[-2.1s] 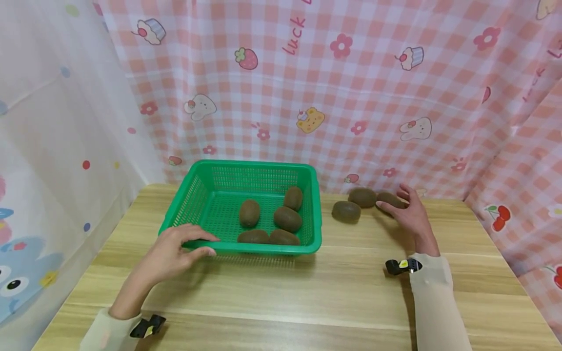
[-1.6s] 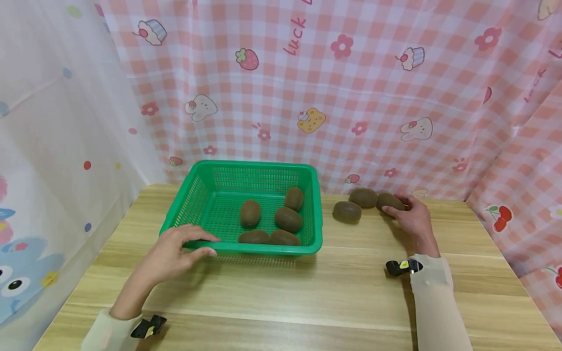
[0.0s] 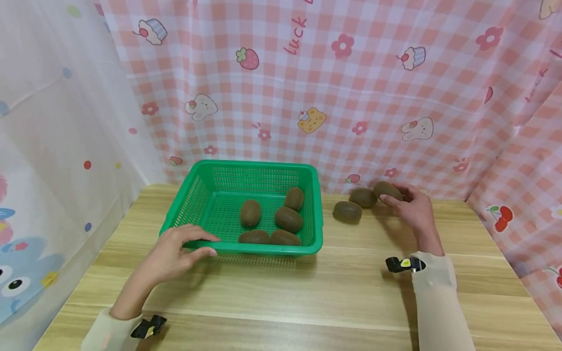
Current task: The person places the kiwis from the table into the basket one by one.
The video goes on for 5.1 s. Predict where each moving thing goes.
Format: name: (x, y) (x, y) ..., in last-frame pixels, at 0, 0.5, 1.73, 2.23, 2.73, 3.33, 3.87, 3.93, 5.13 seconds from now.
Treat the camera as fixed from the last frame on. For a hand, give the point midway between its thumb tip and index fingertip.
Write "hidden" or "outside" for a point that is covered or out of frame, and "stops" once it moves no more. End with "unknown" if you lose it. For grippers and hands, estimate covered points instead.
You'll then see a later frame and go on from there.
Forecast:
brown kiwi: (387, 191) (380, 189) (357, 186) (351, 185) (343, 187) (332, 189) (324, 187) (323, 187) (292, 183)
right hand: (380, 188) (374, 186) (352, 183) (346, 183) (338, 184) (327, 186) (319, 185) (318, 184) (287, 182)

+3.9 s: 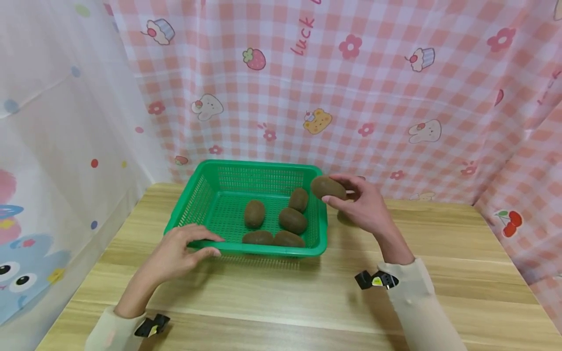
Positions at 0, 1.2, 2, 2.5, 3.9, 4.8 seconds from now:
brown kiwi: (328, 188) (297, 184) (281, 184) (268, 221) stops
right hand: (323, 186) (292, 183) (275, 184) (280, 184) (302, 182) (327, 185)

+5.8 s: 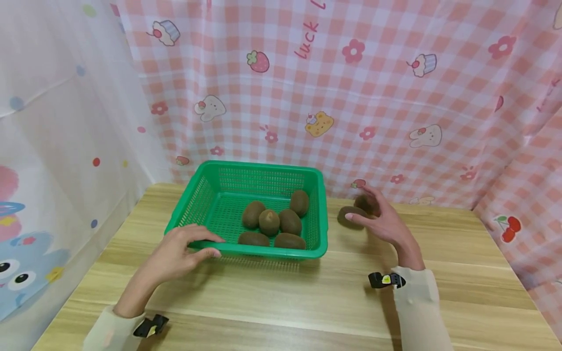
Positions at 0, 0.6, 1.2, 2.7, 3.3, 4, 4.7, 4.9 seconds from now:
brown kiwi: (351, 216) (351, 216) (353, 215) (350, 208) (346, 203) (344, 198) (342, 194) (337, 191)
right hand: (350, 198) (349, 205) (345, 211) (344, 204) (339, 198) (337, 195) (336, 190) (330, 187)

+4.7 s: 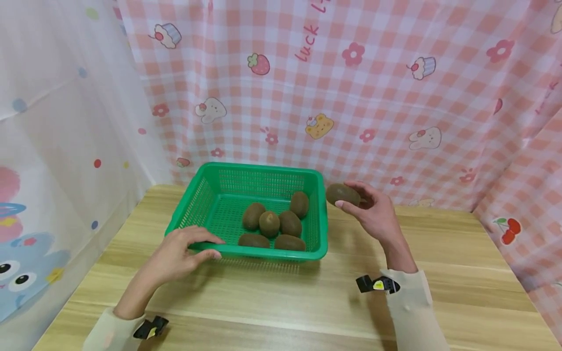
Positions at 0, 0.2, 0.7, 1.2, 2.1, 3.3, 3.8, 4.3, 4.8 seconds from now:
brown kiwi: (342, 195) (337, 192) (319, 188) (313, 181) (296, 176) (275, 208) stops
right hand: (336, 191) (330, 188) (313, 184) (308, 179) (290, 173) (281, 172) (284, 171) (295, 169) (305, 173)

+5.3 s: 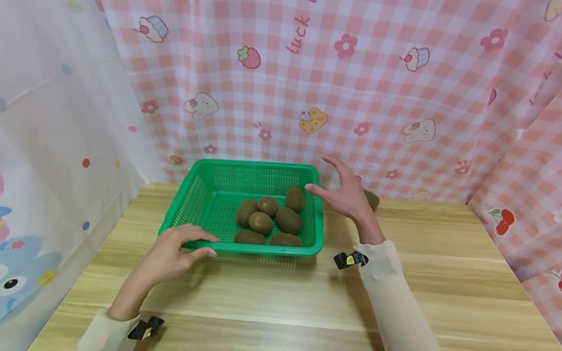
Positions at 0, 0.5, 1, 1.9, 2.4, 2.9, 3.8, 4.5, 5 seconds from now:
brown kiwi: (371, 200) (371, 200) (371, 200) (371, 200) (367, 197) (366, 198) (364, 194) (359, 188) (354, 182)
right hand: (312, 171) (333, 174) (352, 175) (364, 184) (365, 192) (363, 197) (360, 193) (355, 188) (350, 182)

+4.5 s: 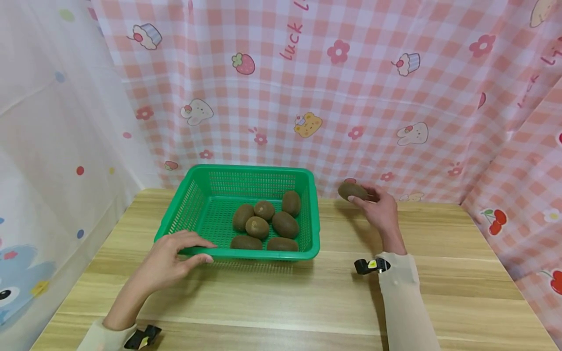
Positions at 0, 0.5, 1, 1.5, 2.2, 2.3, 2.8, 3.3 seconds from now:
brown kiwi: (353, 192) (347, 187) (338, 183) (325, 183) (305, 178) (301, 178) (294, 173) (285, 166)
right hand: (350, 190) (345, 185) (337, 182) (324, 182) (305, 177) (302, 175) (293, 170) (285, 163)

